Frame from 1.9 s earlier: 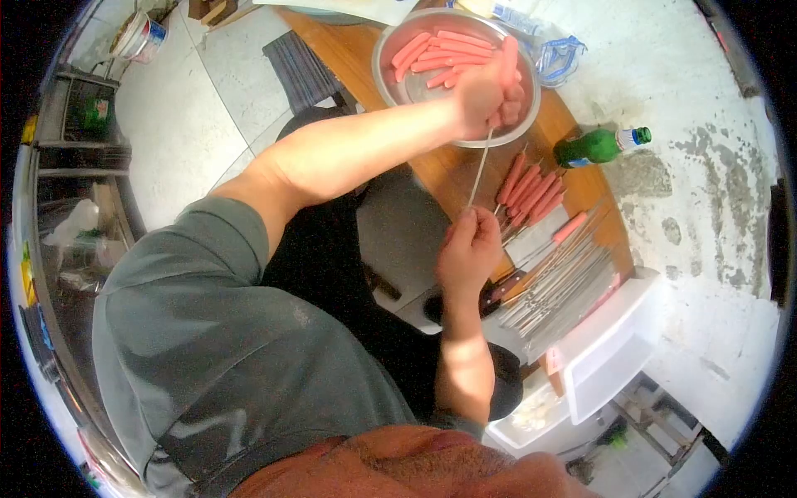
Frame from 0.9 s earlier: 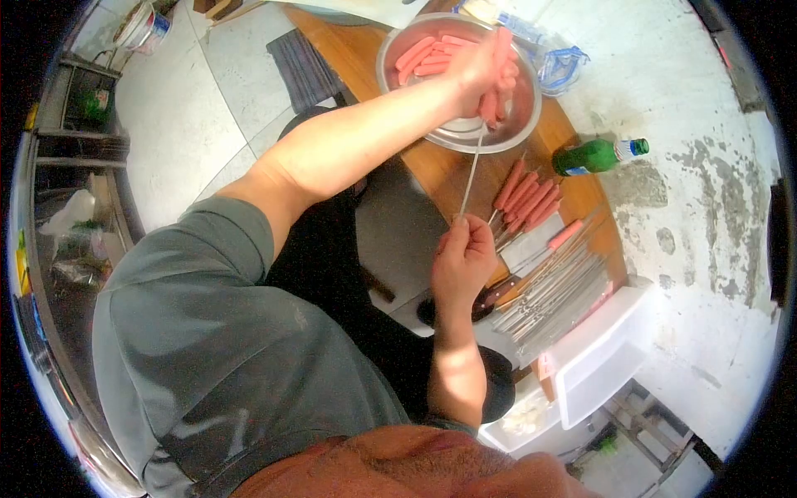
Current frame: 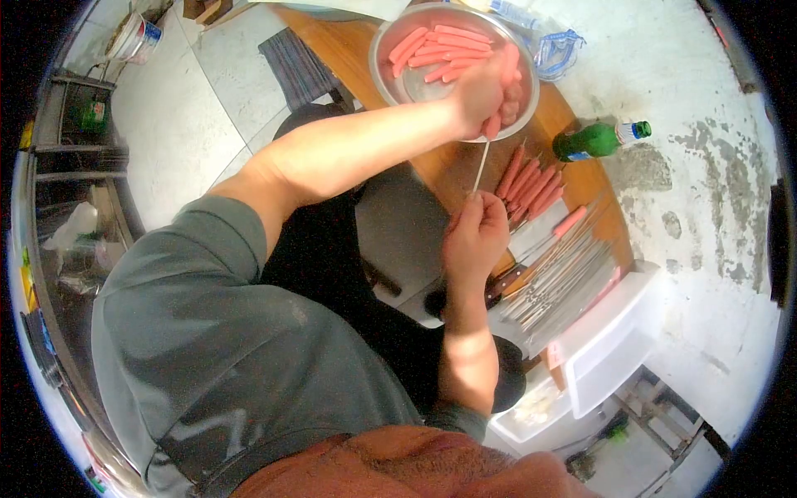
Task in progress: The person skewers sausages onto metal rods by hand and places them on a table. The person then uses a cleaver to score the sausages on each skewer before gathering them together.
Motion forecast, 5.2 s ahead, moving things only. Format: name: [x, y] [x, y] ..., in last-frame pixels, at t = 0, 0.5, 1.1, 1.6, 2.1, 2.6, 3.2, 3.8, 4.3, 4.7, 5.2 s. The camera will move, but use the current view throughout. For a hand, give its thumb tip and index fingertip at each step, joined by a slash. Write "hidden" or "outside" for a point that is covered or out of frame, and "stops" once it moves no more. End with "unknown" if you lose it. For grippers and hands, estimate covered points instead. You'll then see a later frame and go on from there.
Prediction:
pink sausage: [503, 90] [496, 94] [499, 108] [506, 107] [507, 107] [505, 120] [500, 166] stops
metal skewer: [477, 184] [472, 179] [478, 171] [486, 168] [482, 171] [487, 171] [488, 212] [488, 212] [488, 212] hidden hidden
metal skewer: hidden hidden hidden hidden hidden hidden hidden hidden [560, 278] [486, 184] [474, 179]
left hand: [509, 50]/[518, 78] [496, 43]/[512, 68] [504, 61]/[517, 84] [509, 54]/[525, 86] [515, 69]/[521, 93] [519, 83]/[520, 99] [459, 64]/[450, 61] [505, 77]/[481, 87] [491, 16]/[503, 48] [488, 12]/[508, 34] [486, 5]/[506, 33]
right hand: [470, 195]/[463, 198] [465, 192]/[459, 193] [472, 182]/[463, 182] [475, 181]/[470, 177] [475, 179]/[464, 176] [484, 179]/[478, 178] [531, 235]/[535, 237] [541, 276]/[543, 284] [568, 277]/[561, 272] [476, 219]/[477, 210] [464, 214]/[464, 208]

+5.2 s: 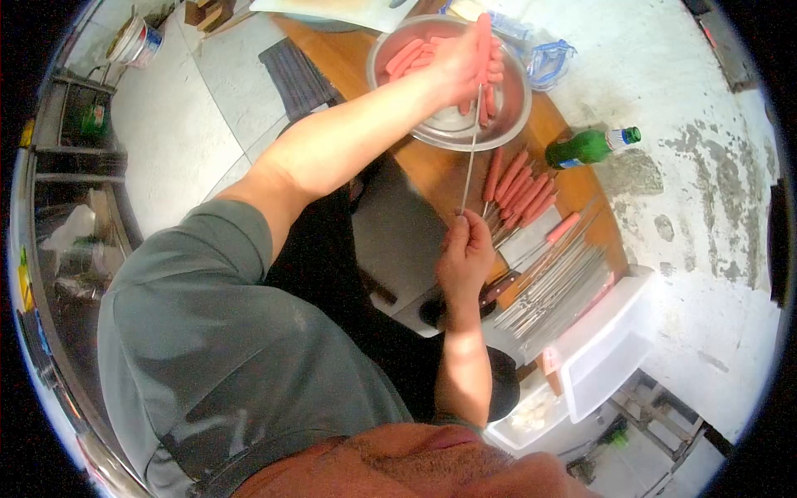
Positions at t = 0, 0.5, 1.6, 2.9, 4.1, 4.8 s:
pink sausage: [483, 50] [483, 49] [491, 69] [499, 98] [526, 166] [517, 183]
metal skewer: [467, 187] [467, 188] [469, 189] [477, 181] [504, 206] [492, 221]
left hand: [479, 18]/[498, 45] [477, 20]/[497, 43] [491, 39]/[508, 64] [504, 59]/[514, 85] [488, 78]/[486, 93] [451, 90]/[444, 89]
right hand: [458, 221]/[458, 215] [459, 219]/[459, 213] [462, 208]/[461, 202] [473, 196]/[469, 191] [504, 210]/[502, 210] [539, 273]/[541, 282]

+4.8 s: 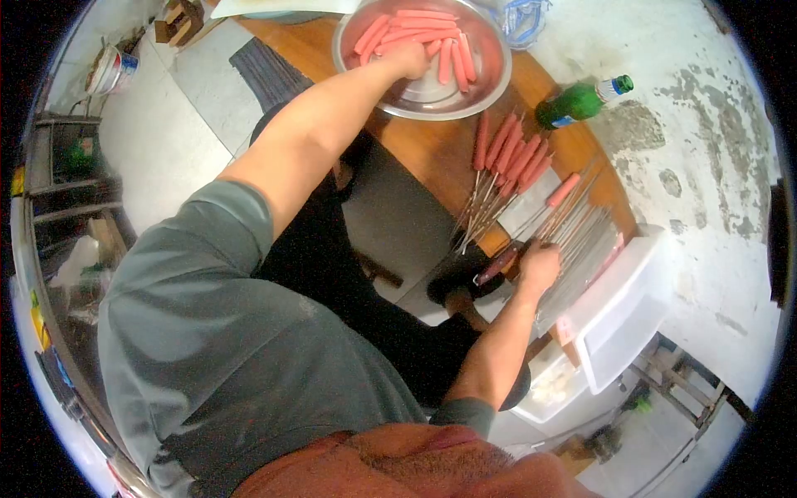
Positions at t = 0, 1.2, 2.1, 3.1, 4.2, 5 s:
metal skewer: hidden [559, 243] [447, 167] [443, 163] [445, 169] [449, 168]
left hand: [425, 61]/[419, 61] outside/[462, 19] outside/[451, 6] outside outside/[466, 25] [445, 4]/[467, 28]
right hand: [542, 240]/[546, 249] [568, 244]/[561, 238] [445, 216]/[442, 212] [439, 213]/[438, 209] [439, 201]/[437, 197] [443, 196]/[443, 192]

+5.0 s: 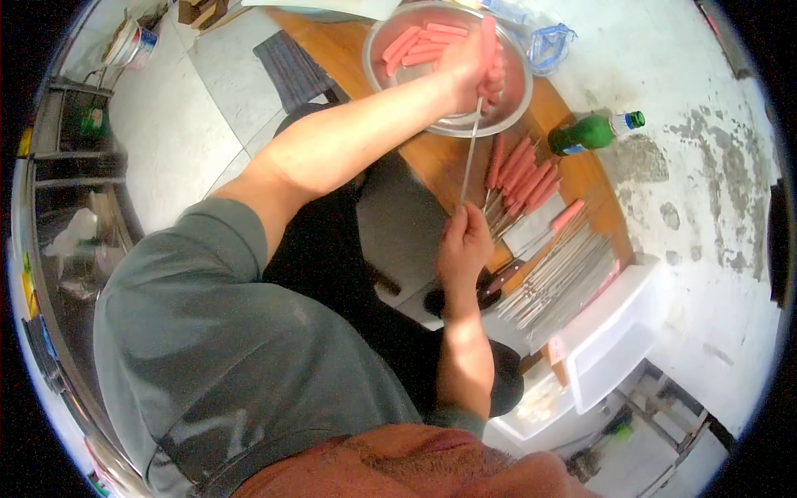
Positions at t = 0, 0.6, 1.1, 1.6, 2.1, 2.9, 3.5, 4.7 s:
pink sausage: [487, 56] [486, 57] [491, 61] [487, 70] [496, 85] [500, 96] [502, 95] [486, 74]
metal skewer: [466, 184] [467, 180] [467, 185] [469, 180] [474, 176] [478, 168] [485, 157] [469, 162]
left hand: [482, 26]/[500, 52] [480, 23]/[502, 48] [486, 29]/[502, 57] [487, 28]/[505, 52] [500, 45]/[512, 73] [498, 58]/[506, 85] [510, 61]/[516, 63] [488, 37]/[501, 69]
right hand: [458, 210]/[458, 206] [460, 202]/[458, 200] [460, 207]/[459, 204] [464, 197]/[461, 196] [469, 192]/[463, 190] [474, 177]/[467, 176] [474, 174]/[474, 167] [459, 180]/[458, 177]

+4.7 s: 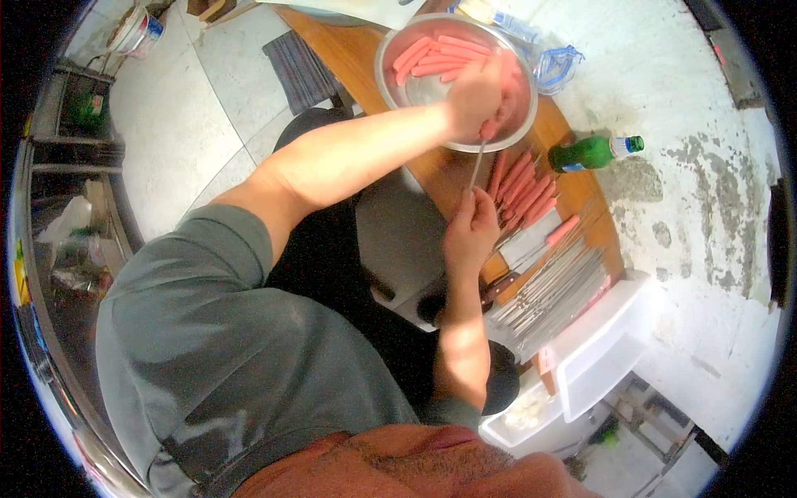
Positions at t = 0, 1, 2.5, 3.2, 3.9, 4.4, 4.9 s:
pink sausage: [499, 95] [497, 87] [506, 108] [513, 130] [507, 120] [528, 194] [535, 206]
metal skewer: [474, 177] [470, 183] [481, 176] [488, 180] [480, 180] [505, 228] [499, 239]
left hand: [506, 59]/[514, 91] [497, 50]/[513, 77] [508, 75]/[518, 98] [519, 101]/[524, 124] [516, 86]/[517, 112] [506, 64]/[513, 85] [482, 106]/[482, 93]
right hand: [465, 194]/[463, 191] [460, 203]/[458, 201] [473, 190]/[470, 185] [481, 188]/[476, 185] [474, 190]/[471, 186] [510, 224]/[507, 225] [513, 262]/[519, 259]

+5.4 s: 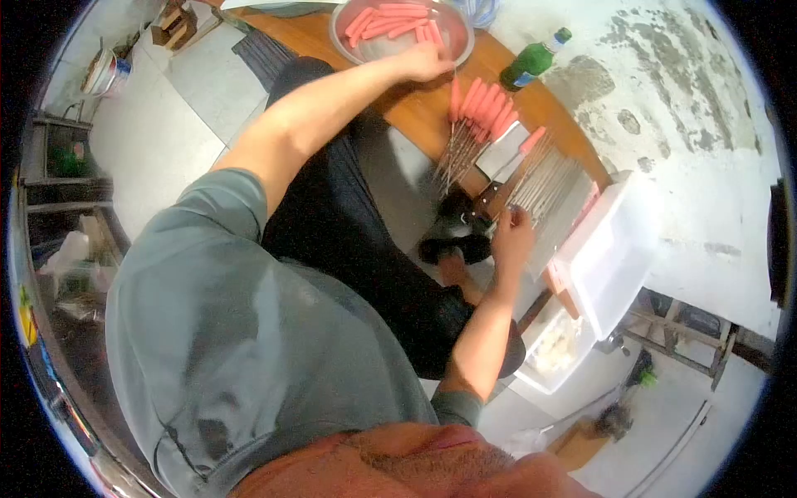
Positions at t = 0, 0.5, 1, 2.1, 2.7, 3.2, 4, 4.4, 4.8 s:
skewer with a short sausage: [532, 141] [532, 141] [531, 141] [506, 125] [507, 129] hidden hidden hidden hidden
bunch of skewered sausages: [482, 111] [482, 111] [482, 111] [478, 108] [476, 108] [469, 101] [477, 102] stops
left hand: [457, 66]/[445, 62] [484, 402]/[539, 405] [534, 209]/[543, 263] [464, 166]/[461, 176] [458, 148]/[453, 158] [425, 126]/[408, 133] [455, 130]/[449, 117] [442, 121]/[449, 113] [454, 133]/[450, 131]
right hand: [507, 211]/[517, 211] [501, 210]/[509, 207] [498, 195]/[504, 196] [468, 167]/[471, 172] [452, 162]/[457, 161] [480, 188]/[501, 188] [484, 194]/[501, 200] [487, 195]/[499, 200] [494, 202]/[504, 206]

